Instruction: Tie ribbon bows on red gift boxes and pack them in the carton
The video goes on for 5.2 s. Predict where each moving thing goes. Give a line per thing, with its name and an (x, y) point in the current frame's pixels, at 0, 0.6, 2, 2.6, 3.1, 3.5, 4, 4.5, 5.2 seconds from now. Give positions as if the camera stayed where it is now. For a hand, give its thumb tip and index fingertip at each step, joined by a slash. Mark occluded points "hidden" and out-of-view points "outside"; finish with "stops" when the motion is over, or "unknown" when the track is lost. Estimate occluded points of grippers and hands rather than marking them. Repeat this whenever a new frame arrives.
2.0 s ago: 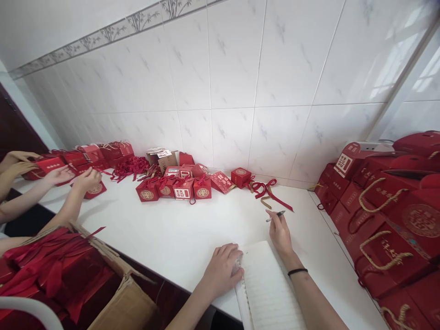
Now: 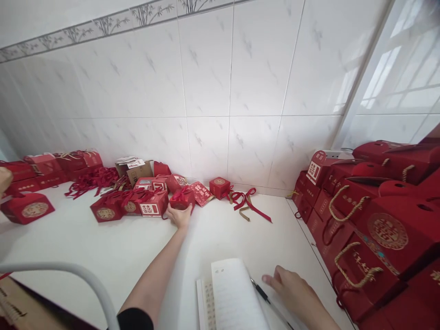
red gift box with ribbon bow: (182, 201) (232, 229) (246, 243) (244, 240) (240, 242) (240, 246) (242, 240) (240, 236) outside
black and clear pen: (269, 303) (265, 268) (272, 257) (278, 256) (274, 256) (272, 258) hidden hidden (262, 270)
lined paper notebook: (232, 297) (232, 297) (232, 297) (232, 297) (232, 297) (232, 297) (232, 297) (210, 296) (161, 282)
left hand: (190, 205)/(169, 203) (235, 239)/(220, 217) (239, 246)/(235, 217) (231, 238)/(232, 226) (231, 240)/(231, 227) (235, 236)/(237, 231) (247, 276)/(246, 271) outside (179, 319)/(186, 297)
right hand: (270, 283)/(278, 291) (273, 246)/(272, 244) (265, 233)/(271, 235) (270, 231)/(276, 234) (267, 231)/(272, 233) (271, 244)/(267, 242) (243, 258)/(262, 223) (239, 254)/(258, 217) outside/(219, 266)

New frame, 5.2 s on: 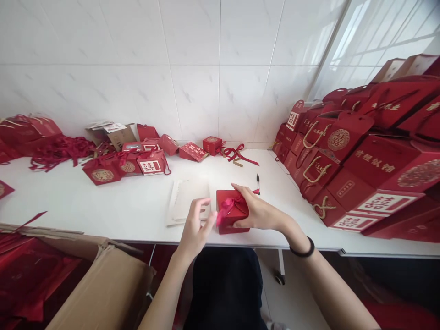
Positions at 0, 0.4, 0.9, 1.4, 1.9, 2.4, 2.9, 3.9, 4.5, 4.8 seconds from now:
red gift box with ribbon bow: (232, 212) (239, 221) (247, 228) (247, 231) (243, 232) (245, 232) (247, 231) (249, 235) stops
left hand: (212, 212)/(212, 203) (232, 215)/(230, 216) (239, 217)/(235, 222) (235, 215)/(231, 212) (230, 211)/(226, 207) (235, 219)/(230, 225) (240, 221)/(235, 224) (240, 223)/(231, 237) (233, 215)/(221, 234) (231, 216)/(219, 233)
right hand: (234, 225)/(231, 183) (252, 207)/(254, 210) (260, 212)/(258, 214) (268, 211)/(270, 210) (260, 217)/(262, 222) (255, 229)/(254, 226) (245, 248)/(238, 248) (263, 210)/(278, 229) (270, 218)/(278, 233) (273, 219)/(278, 235)

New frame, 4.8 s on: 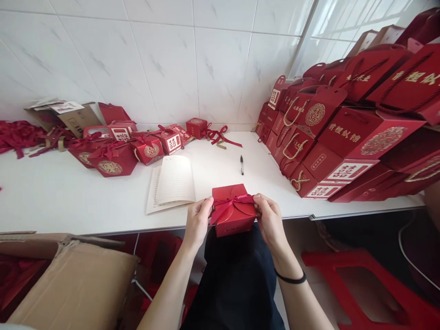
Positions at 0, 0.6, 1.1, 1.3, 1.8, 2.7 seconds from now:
red gift box with ribbon bow: (233, 210) (236, 201) (240, 201) (241, 200) (241, 203) (241, 211)
left hand: (213, 197)/(202, 214) (227, 195)/(230, 200) (236, 199)/(237, 201) (238, 201)/(237, 202) (237, 203)/(238, 204) (238, 205)/(238, 207)
right hand: (253, 195)/(258, 209) (223, 220)/(219, 222) (230, 218)/(225, 218) (230, 217)/(226, 223) (228, 227)/(224, 234) (253, 182)/(254, 191)

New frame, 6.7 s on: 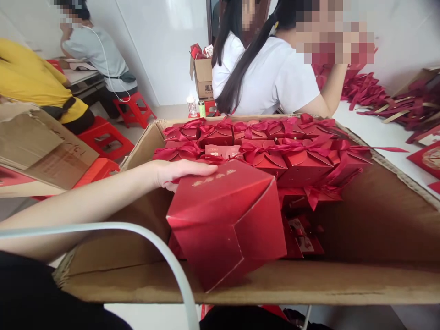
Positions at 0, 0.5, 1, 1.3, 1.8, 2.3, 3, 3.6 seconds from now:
red gift box with ribbon bow: hidden (242, 229) (254, 222) (259, 227) (270, 242) (332, 293) (363, 295) (346, 320)

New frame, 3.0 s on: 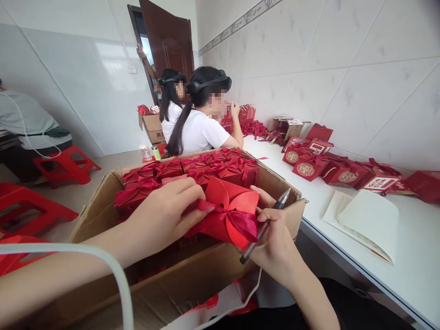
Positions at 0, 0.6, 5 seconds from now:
red gift box with ribbon bow: (228, 213) (225, 225) hidden
black and clear pen: (265, 226) (262, 232) outside
lined paper notebook: (363, 220) (363, 220) (411, 278)
left hand: (208, 207)/(198, 212) (219, 272)/(209, 262) (353, 197)/(337, 196)
right hand: (241, 233)/(258, 223) (238, 236)/(252, 231) outside/(436, 320)

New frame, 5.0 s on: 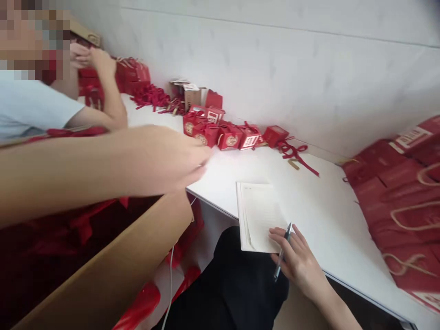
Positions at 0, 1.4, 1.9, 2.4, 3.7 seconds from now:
black and clear pen: (283, 251) (290, 189) (290, 188) (297, 185) (304, 187)
left hand: (218, 174)/(211, 174) (258, 189)/(262, 192) (258, 189)/(263, 192) (259, 190)/(263, 191) (234, 137)/(225, 128)
right hand: (272, 252)/(269, 241) (266, 185)/(273, 193) (266, 186)/(274, 193) (274, 182)/(283, 191) (265, 201)/(262, 191)

